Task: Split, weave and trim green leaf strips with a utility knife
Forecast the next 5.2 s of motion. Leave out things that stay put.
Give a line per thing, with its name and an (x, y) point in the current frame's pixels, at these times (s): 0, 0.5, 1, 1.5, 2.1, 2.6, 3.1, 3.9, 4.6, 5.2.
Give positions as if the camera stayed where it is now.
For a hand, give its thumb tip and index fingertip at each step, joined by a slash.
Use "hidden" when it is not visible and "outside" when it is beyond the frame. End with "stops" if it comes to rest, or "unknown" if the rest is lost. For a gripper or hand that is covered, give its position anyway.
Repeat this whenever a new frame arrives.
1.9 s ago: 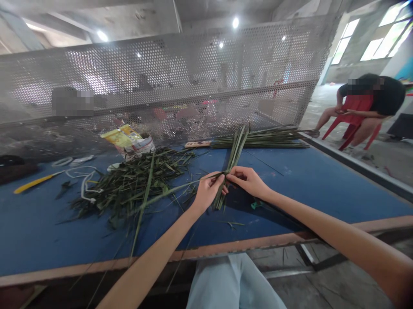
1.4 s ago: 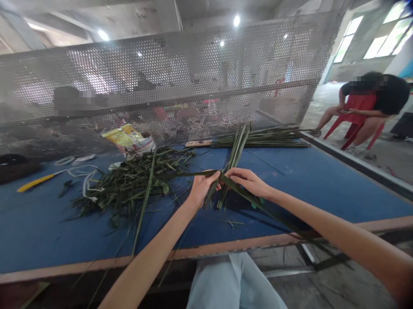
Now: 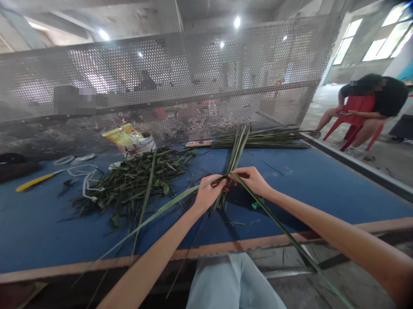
right hand: (230, 175)/(230, 182) (234, 167)/(236, 176) (233, 168)/(238, 179) (229, 177)/(234, 182) (230, 177)/(235, 183) (229, 180)/(234, 185) (230, 176)/(235, 182) (233, 173)/(226, 178) (246, 157)/(241, 155) (239, 165)/(234, 164)

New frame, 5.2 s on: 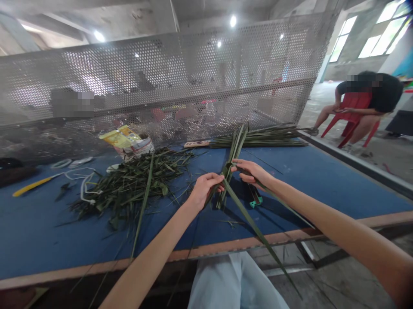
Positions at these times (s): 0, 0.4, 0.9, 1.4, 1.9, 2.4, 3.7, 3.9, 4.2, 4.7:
partly woven green leaf strip: (225, 176) (225, 175) (227, 176) (228, 177) (224, 175) (217, 173) (219, 175) (219, 174) (219, 182) (213, 220)
left hand: (226, 177)/(221, 182) (225, 176)/(221, 181) (227, 178)/(223, 182) (230, 180)/(226, 184) (225, 177)/(222, 180) (218, 171)/(218, 177) (221, 174)/(220, 177) (221, 173)/(219, 175) (219, 183)/(219, 186) (213, 221)/(211, 224)
right hand: (237, 164)/(232, 163) (240, 164)/(244, 169) (228, 173)/(235, 178) (228, 171)/(232, 177) (227, 179)/(231, 186) (226, 184)/(218, 175) (227, 182)/(218, 174) (227, 181)/(218, 172) (228, 194)/(220, 183) (220, 222)/(209, 217)

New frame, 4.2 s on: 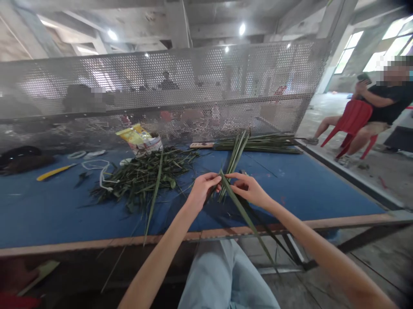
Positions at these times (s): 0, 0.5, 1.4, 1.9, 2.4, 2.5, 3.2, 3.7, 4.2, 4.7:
partly woven green leaf strip: (223, 177) (218, 203) (225, 209) (223, 213) (225, 212) (223, 211) (228, 213) (226, 211) (217, 212) (223, 211)
left hand: (223, 177)/(223, 180) (218, 203)/(216, 207) (227, 213)/(225, 211) (234, 224)/(231, 216) (226, 211)/(229, 218) (227, 211)/(228, 217) (231, 217)/(230, 211) (227, 212)/(227, 209) (221, 217)/(226, 215) (229, 218)/(228, 208)
right hand: (230, 187)/(223, 178) (223, 205)/(215, 201) (228, 214)/(229, 212) (229, 218)/(232, 212) (228, 216)/(232, 212) (228, 217)/(230, 210) (231, 215)/(233, 211) (234, 207)/(231, 207) (215, 216)/(217, 212) (228, 211)/(226, 211)

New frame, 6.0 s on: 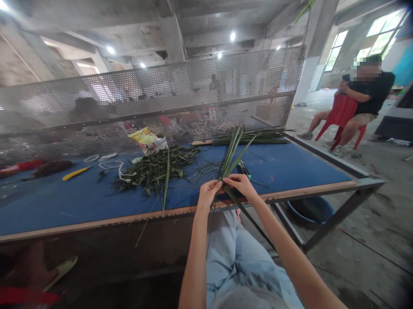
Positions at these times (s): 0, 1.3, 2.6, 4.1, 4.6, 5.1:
right hand: (224, 179)/(228, 186) (224, 181)/(228, 188) (225, 182)/(232, 188) (225, 180)/(232, 187) (226, 180)/(233, 188) (236, 174)/(232, 166)

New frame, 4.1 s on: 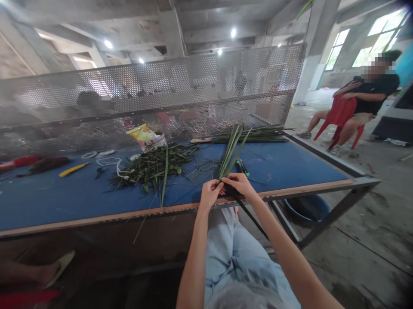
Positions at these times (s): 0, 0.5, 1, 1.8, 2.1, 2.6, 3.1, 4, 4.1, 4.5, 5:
left hand: (226, 182)/(224, 186) (226, 180)/(226, 184) (224, 181)/(223, 188) (217, 177)/(219, 182) (220, 179)/(221, 184) (222, 180)/(222, 183) (222, 180)/(223, 185) (223, 180)/(224, 186) (222, 180)/(223, 186) (220, 178)/(221, 184) (215, 175)/(217, 179)
right hand: (223, 178)/(230, 185) (224, 178)/(231, 185) (235, 172)/(230, 164) (232, 172)/(230, 171) (229, 169)/(226, 171) (222, 175)/(219, 175) (222, 174)/(221, 172) (224, 173)/(221, 167) (225, 174)/(220, 167) (222, 179)/(218, 171) (225, 187)/(221, 176)

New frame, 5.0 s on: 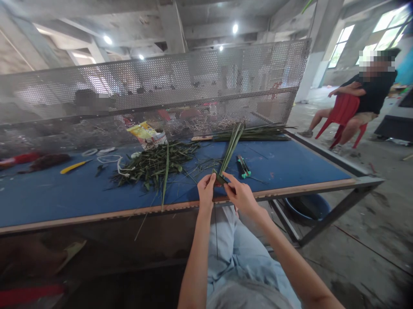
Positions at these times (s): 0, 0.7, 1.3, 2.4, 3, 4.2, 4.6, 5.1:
right hand: (226, 186)/(222, 174) (230, 184)/(221, 178) (226, 184)/(223, 184) (224, 179)/(222, 180) (223, 179)/(223, 183) (225, 207)/(230, 211) (226, 184)/(218, 180) (223, 180)/(222, 178)

